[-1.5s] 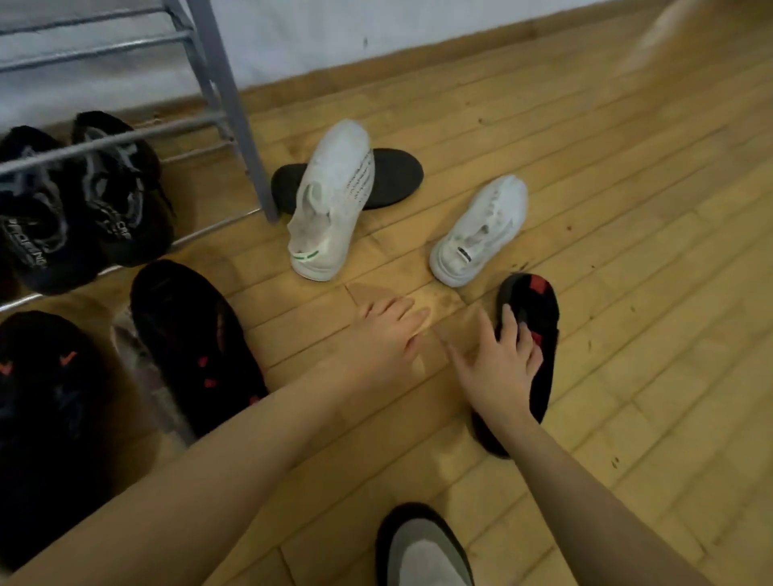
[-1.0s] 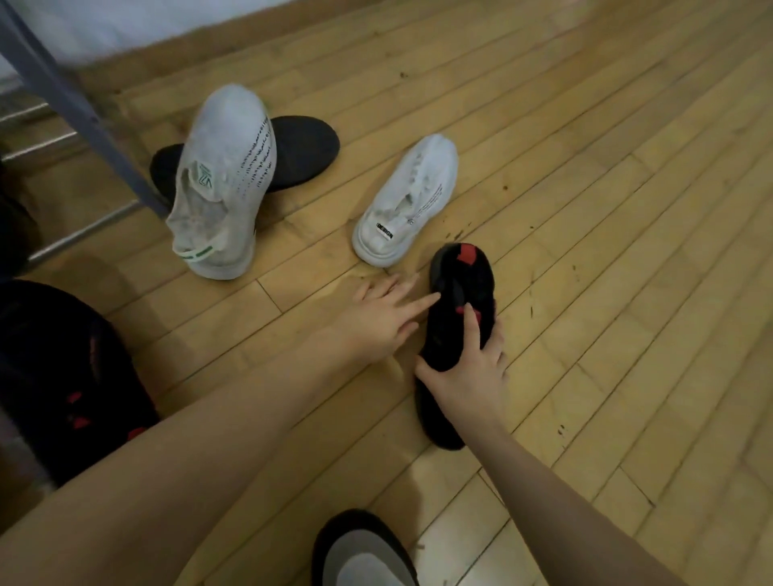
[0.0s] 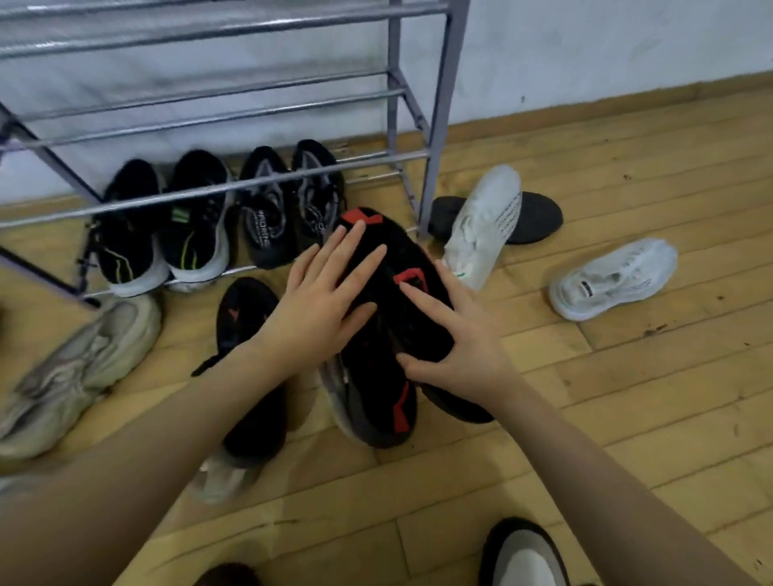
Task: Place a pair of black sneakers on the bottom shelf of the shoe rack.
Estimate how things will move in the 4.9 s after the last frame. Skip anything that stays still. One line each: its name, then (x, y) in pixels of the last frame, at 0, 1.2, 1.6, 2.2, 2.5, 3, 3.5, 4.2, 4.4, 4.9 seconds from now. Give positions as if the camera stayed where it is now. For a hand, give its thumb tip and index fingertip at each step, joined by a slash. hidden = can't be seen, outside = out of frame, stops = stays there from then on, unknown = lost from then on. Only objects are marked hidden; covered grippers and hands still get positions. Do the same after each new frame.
black sneaker with red heel stripe: (408, 302) (264, 371) (248, 358) (233, 358) (235, 360) (244, 348) (243, 351) (169, 310) (119, 270) (10, 158)
black sneaker with red heel stripe: (377, 381) (377, 381) (377, 381) (346, 341) (348, 340) (333, 334) (333, 332) (314, 276) (253, 236) (110, 103)
left hand: (373, 304)/(379, 250) (285, 412)/(304, 325) (283, 388)/(286, 306) (270, 332)/(221, 285) (272, 364)/(244, 299) (281, 345)/(245, 297) (297, 417)/(284, 350) (243, 392)/(221, 324) (198, 351)/(170, 283) (95, 228)/(59, 174)
right hand: (396, 354)/(400, 279) (305, 420)/(313, 341) (303, 378)/(307, 318) (327, 385)/(334, 334) (334, 396)/(339, 341) (323, 392)/(324, 346) (327, 421)/(320, 367) (307, 370)/(306, 322) (259, 331)/(252, 277) (130, 200)/(119, 152)

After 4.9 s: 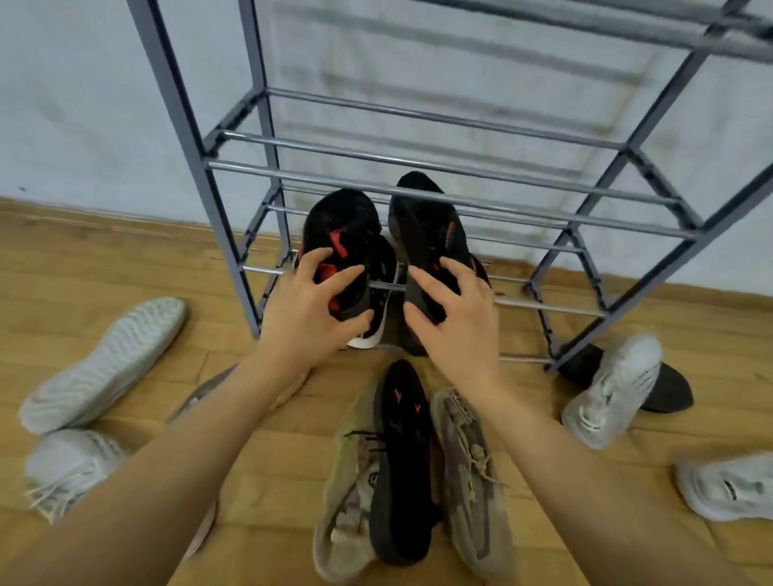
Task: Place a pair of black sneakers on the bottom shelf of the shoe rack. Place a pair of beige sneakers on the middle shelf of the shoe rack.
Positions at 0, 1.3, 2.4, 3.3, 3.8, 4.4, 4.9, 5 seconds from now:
black sneaker with red heel stripe: (339, 248) (331, 226) (331, 216) stops
black sneaker with red heel stripe: (429, 236) (378, 223) (383, 231) stops
white knit sneaker with green heel stripe: (614, 390) (614, 390) (614, 390) (610, 391) (578, 428) (536, 465) (542, 459) (542, 459)
left hand: (369, 312)/(359, 264) (337, 278)/(336, 235) (565, 394)/(566, 376) (603, 422)/(592, 385) (580, 482)/(569, 438) (537, 515)/(526, 473) (402, 434)/(397, 401) (359, 430)/(354, 400)
right hand: (408, 302)/(412, 265) (348, 273)/(353, 235) (612, 418)/(613, 397) (620, 430)/(634, 408) (596, 485)/(604, 455) (563, 512)/(566, 482) (448, 422)/(443, 399) (410, 418)/(406, 394)

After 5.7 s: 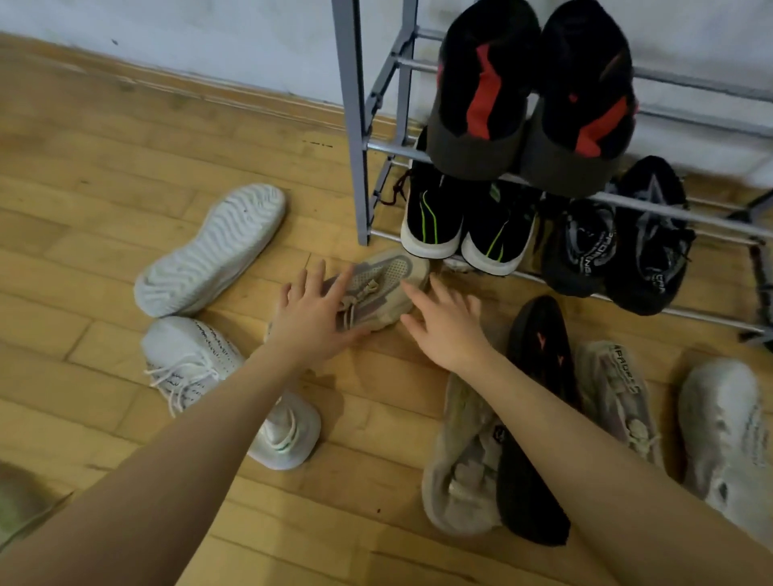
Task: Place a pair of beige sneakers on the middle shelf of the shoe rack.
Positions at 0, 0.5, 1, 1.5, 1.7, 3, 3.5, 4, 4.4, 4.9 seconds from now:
beige sneaker with lettered tongue: (362, 294) (369, 310) (458, 332) (531, 365) (529, 365) (508, 398) (508, 398) (508, 398) (508, 398) (508, 381)
beige sneaker with lettered tongue: (620, 405) (620, 405) (620, 405) (620, 405) (620, 450) (609, 377) (596, 373) (603, 338) (435, 319) (392, 345)
left hand: (369, 323)/(349, 261) (379, 342)/(363, 281) (474, 388)/(461, 315) (578, 388)/(555, 324) (580, 384)/(567, 316) (599, 352)/(592, 300) (603, 386)/(618, 308) (630, 379)/(604, 301) (426, 339)/(384, 290) (387, 404)/(355, 349)
right hand: (403, 310)/(403, 277) (412, 309)/(410, 283) (515, 349)/(510, 320) (649, 393)/(649, 361) (623, 371)/(630, 342) (595, 396)/(637, 319) (611, 406)/(629, 354) (647, 380)/(644, 336) (472, 337)/(468, 296) (429, 450)/(471, 362)

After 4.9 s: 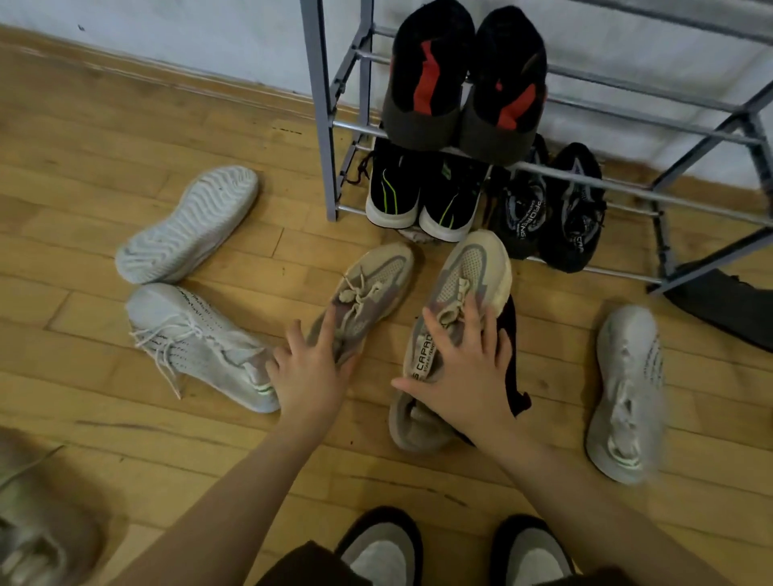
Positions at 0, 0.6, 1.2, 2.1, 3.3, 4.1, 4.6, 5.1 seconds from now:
beige sneaker with lettered tongue: (457, 320) (474, 316) (503, 305) (519, 326) (755, 138) (675, 126) (668, 122) (665, 125)
beige sneaker with lettered tongue: (360, 302) (372, 311) (410, 299) (450, 313) (640, 104) (599, 105) (597, 101) (591, 110)
left hand: (356, 348)/(328, 302) (387, 384)/(383, 322) (418, 363)/(414, 308) (463, 390)/(468, 339) (659, 188)/(680, 133) (610, 177)/(627, 131) (614, 175)/(625, 138) (524, 187)/(526, 145)
right hand: (392, 378)/(426, 307) (430, 368)/(436, 328) (476, 363)/(476, 331) (496, 377)/(510, 335) (719, 196)/(736, 152) (647, 184)/(658, 143) (643, 175)/(650, 147) (606, 197)/(613, 165)

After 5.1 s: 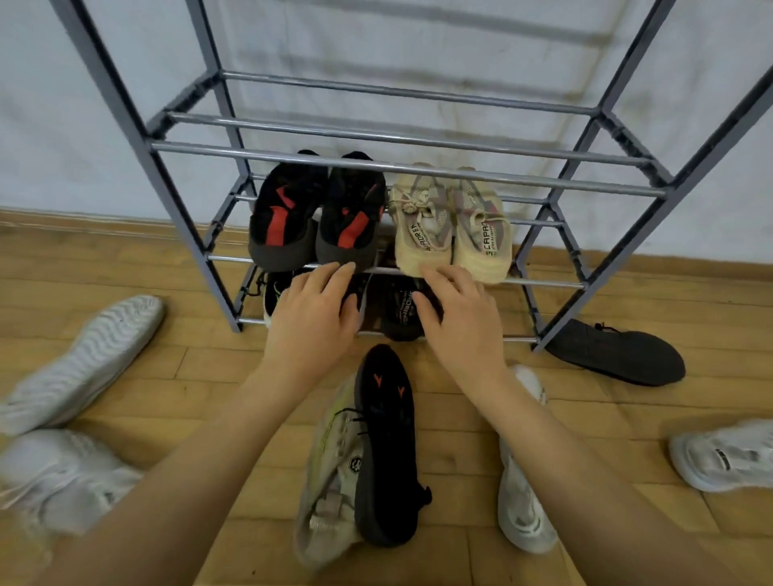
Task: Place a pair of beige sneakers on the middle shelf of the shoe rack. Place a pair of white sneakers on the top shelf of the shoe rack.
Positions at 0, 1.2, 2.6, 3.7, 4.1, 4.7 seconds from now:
white sneaker with wavy sole: (82, 364) (155, 356) (254, 353) (341, 409) (316, 388) (321, 396)
left hand: (351, 296)/(349, 263) (78, 399)/(48, 368) (130, 462)/(146, 417) (252, 455)/(260, 429) (263, 472)/(240, 390) (292, 455)/(268, 394)
right hand: (418, 294)/(423, 268) (115, 375)/(107, 351) (217, 413)/(224, 375) (297, 419)/(310, 395) (295, 408)/(304, 369) (316, 410)/(321, 374)

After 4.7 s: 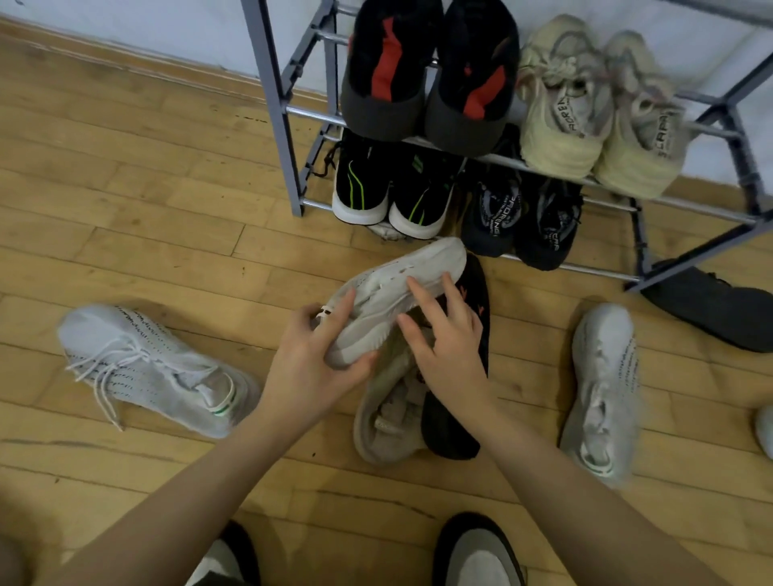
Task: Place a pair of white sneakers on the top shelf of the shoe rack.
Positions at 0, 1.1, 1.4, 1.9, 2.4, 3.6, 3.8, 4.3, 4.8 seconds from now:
white sneaker with wavy sole: (389, 300) (482, 344) (479, 350) (482, 341) (482, 341) (482, 341) (482, 341) (482, 341) hidden
white knit sneaker with loose laces: (157, 369) (157, 369) (157, 369) (157, 369) (149, 372) (286, 316) (392, 322) (495, 351) (512, 353)
left hand: (372, 357)/(352, 288) (480, 439)/(453, 346) (470, 442)/(462, 362) (284, 395)/(266, 352) (170, 397)/(131, 363) (245, 307)/(220, 243) (362, 297)/(347, 228) (497, 307)/(486, 272) (548, 463)/(540, 335)
right hand: (400, 315)/(407, 276) (489, 372)/(486, 332) (494, 382)/(488, 343) (331, 380)/(325, 337) (176, 380)/(182, 336) (298, 313)/(308, 256) (408, 311)/(427, 258) (532, 334)/(523, 312) (574, 347)/(533, 331)

